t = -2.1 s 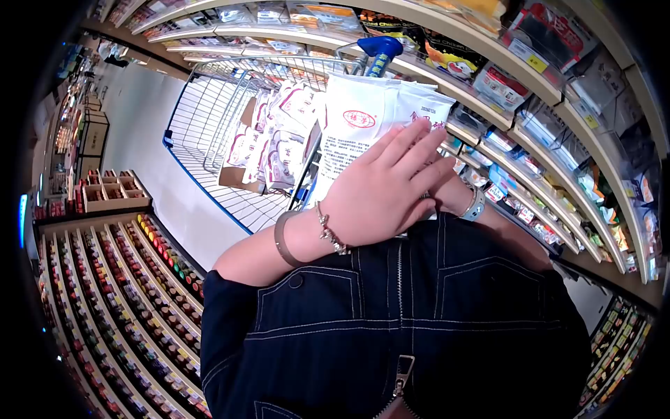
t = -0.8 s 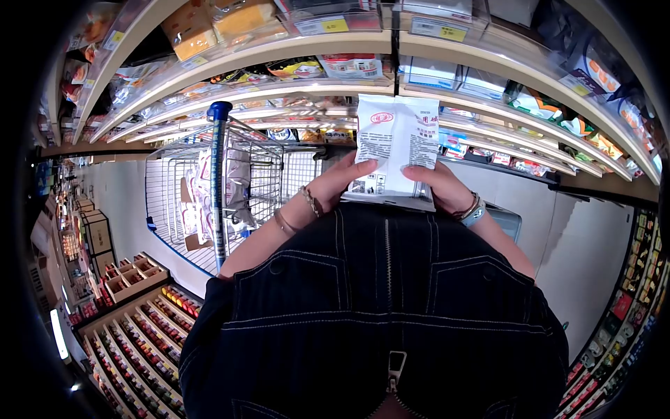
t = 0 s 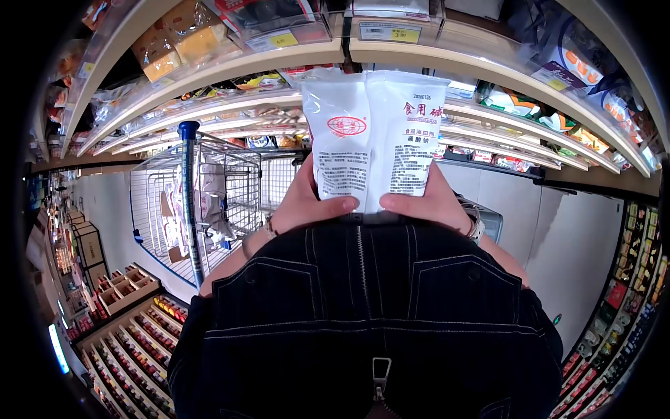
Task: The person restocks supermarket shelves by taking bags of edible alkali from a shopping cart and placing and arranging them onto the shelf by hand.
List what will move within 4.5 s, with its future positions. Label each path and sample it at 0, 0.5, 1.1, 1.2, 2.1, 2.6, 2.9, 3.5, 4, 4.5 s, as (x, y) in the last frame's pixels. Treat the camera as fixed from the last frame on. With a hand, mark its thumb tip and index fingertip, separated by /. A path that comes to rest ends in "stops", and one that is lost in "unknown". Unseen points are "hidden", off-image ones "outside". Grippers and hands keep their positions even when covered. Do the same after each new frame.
stack of white edible alkali bags: (374, 141) (362, 143) (361, 155) (362, 158) (362, 176) (363, 179) (352, 168) (340, 124) (368, 143) (350, 169)
left hand: (357, 196)/(349, 156) (354, 207)/(340, 152) (352, 201)/(345, 163) (354, 207)/(346, 169) (354, 220)/(339, 161) (353, 193)/(350, 163) (325, 144)/(345, 139) (303, 132)/(312, 113) (277, 155)/(323, 139) (318, 180)/(353, 158)
right hand: (384, 196)/(382, 152) (371, 209)/(369, 162) (392, 148)/(371, 147) (395, 141)/(372, 142) (375, 227)/(387, 118) (375, 180)/(377, 137) (383, 170)/(371, 138) (399, 161)/(367, 133) (418, 146)/(400, 122) (342, 190)/(365, 116)

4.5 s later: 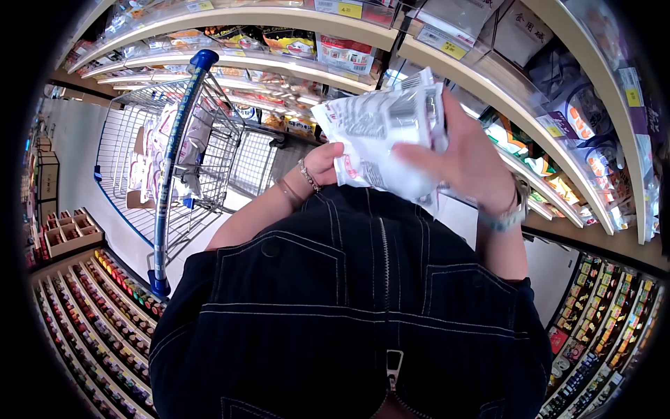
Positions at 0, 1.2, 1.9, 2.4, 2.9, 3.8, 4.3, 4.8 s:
stack of white edible alkali bags: (385, 138) (396, 158) (415, 139) (405, 115) (405, 109) (448, 152) (551, 104) (527, 68)
left hand: (340, 144)/(373, 136) (369, 176)/(380, 149) (339, 116)/(348, 129) (316, 78)/(409, 92) (351, 81)/(403, 83) (462, 152)/(457, 131) (540, 87)/(549, 72) (507, 54)/(504, 44)
right hand: (401, 143)/(425, 94) (427, 196)/(418, 158) (444, 162)/(435, 141) (431, 161)/(428, 136) (462, 164)/(486, 91) (453, 189)/(449, 151) (533, 115)/(538, 90) (531, 84)/(531, 74)

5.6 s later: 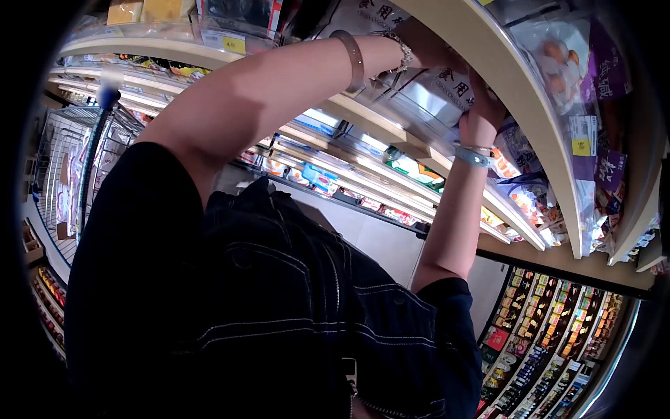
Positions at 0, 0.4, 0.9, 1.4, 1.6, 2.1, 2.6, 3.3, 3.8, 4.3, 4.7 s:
stack of white edible alkali bags: (438, 92) (450, 86) (430, 65) (424, 69) (427, 65) (396, 67) stops
left hand: (463, 68)/(454, 42) (434, 128)/(421, 118) (421, 137)/(417, 125) (416, 146)/(411, 130) (420, 136)/(416, 124) (212, 208)/(198, 200) (62, 185)/(61, 168) (92, 163)/(95, 162) (112, 161)/(109, 161) (95, 171)/(94, 173) (91, 170)/(91, 172)
right hand: (468, 71)/(488, 64) (477, 75)/(503, 83) (448, 65)/(462, 58) (430, 55)/(450, 36) (437, 60)/(452, 48) (426, 102)/(448, 83) (384, 65)/(419, 50) (212, 73)/(230, 41) (229, 114)/(233, 98) (272, 171)/(274, 160) (296, 198)/(299, 189)

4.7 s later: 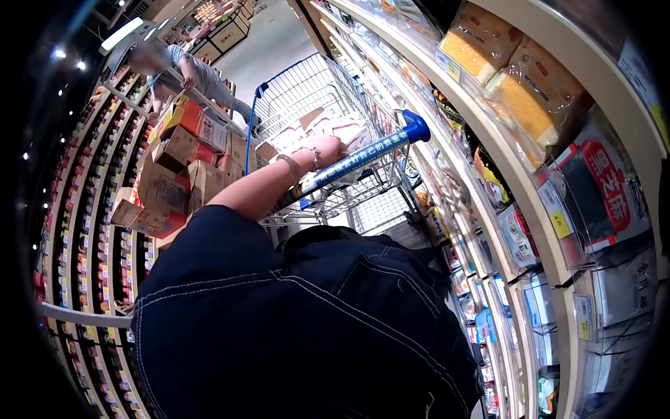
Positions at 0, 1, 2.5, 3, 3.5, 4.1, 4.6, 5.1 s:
white edible alkali bag: hidden (346, 137) (302, 48) (239, 104) (301, 159) (383, 194) (417, 214) (436, 212)
white edible alkali bag: hidden hidden (279, 67) (317, 52) (303, 136) (390, 199) (421, 220) (435, 215)
left hand: (344, 156)/(342, 155) (331, 139)/(331, 140) (274, 25)/(271, 12) (258, 26)/(258, 19) (309, 66)/(368, 54) (295, 240)/(388, 221) (387, 244)/(402, 228) (390, 260)/(413, 222)
right hand: (458, 332)/(466, 327) (465, 336)/(469, 339) (314, 131)/(331, 70) (240, 171)/(322, 108) (296, 221)/(354, 161) (355, 243)/(443, 205) (408, 251)/(427, 225) (412, 264)/(439, 231)

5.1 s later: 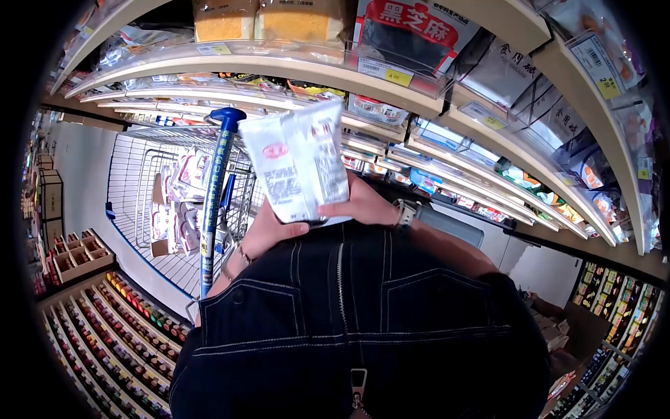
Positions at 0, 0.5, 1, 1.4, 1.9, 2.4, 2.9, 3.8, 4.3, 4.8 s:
white edible alkali bag: (298, 162) (304, 153) (312, 149) (327, 158) (322, 167) (416, 155) (560, 158) (508, 68) (512, 76) (512, 76)
white edible alkali bag: (300, 166) (298, 159) (277, 171) (290, 184) (300, 187) (298, 183) (283, 192) (266, 191) (284, 179) (298, 177)
left hand: (306, 227)/(292, 185) (305, 200)/(295, 166) (296, 201)/(285, 167) (305, 218)/(291, 176) (308, 227)/(294, 183) (297, 204)/(292, 185) (283, 214)/(278, 193) (267, 213)/(261, 195) (287, 203)/(277, 184) (302, 203)/(291, 182)
right hand: (321, 213)/(314, 172) (323, 177)/(334, 150) (318, 160)/(326, 164) (329, 147)/(323, 142) (322, 207)/(306, 173) (434, 174)/(424, 148) (540, 148)/(550, 149) (479, 55)/(522, 40) (480, 87)/(490, 104) (465, 115)/(480, 104)

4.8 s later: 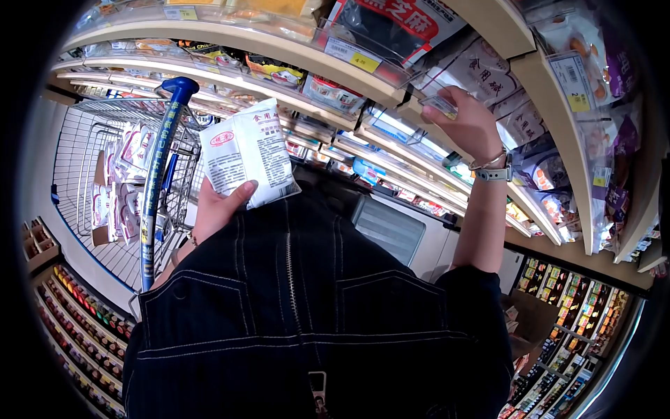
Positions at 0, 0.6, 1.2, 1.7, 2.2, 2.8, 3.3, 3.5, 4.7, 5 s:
white edible alkali bag: (248, 156) (271, 160) (277, 152) (230, 189) (189, 192) (182, 204) (192, 218) (192, 200) (178, 166) (179, 186)
left hand: (251, 184)/(240, 161) (269, 219)/(250, 161) (255, 234)/(252, 187) (222, 218)/(229, 214) (194, 248)/(195, 234) (183, 277)/(172, 220) (188, 264)/(180, 224) (186, 254)/(181, 219) (182, 252)/(164, 192) (200, 226)/(185, 163)
right hand: (428, 107)/(444, 98) (320, 124)/(304, 124) (374, 113)/(326, 98) (241, 197)/(229, 189) (220, 234)/(215, 215) (223, 262)/(212, 224) (202, 228)/(220, 167) (221, 159)/(217, 137) (237, 184)/(200, 140) unknown

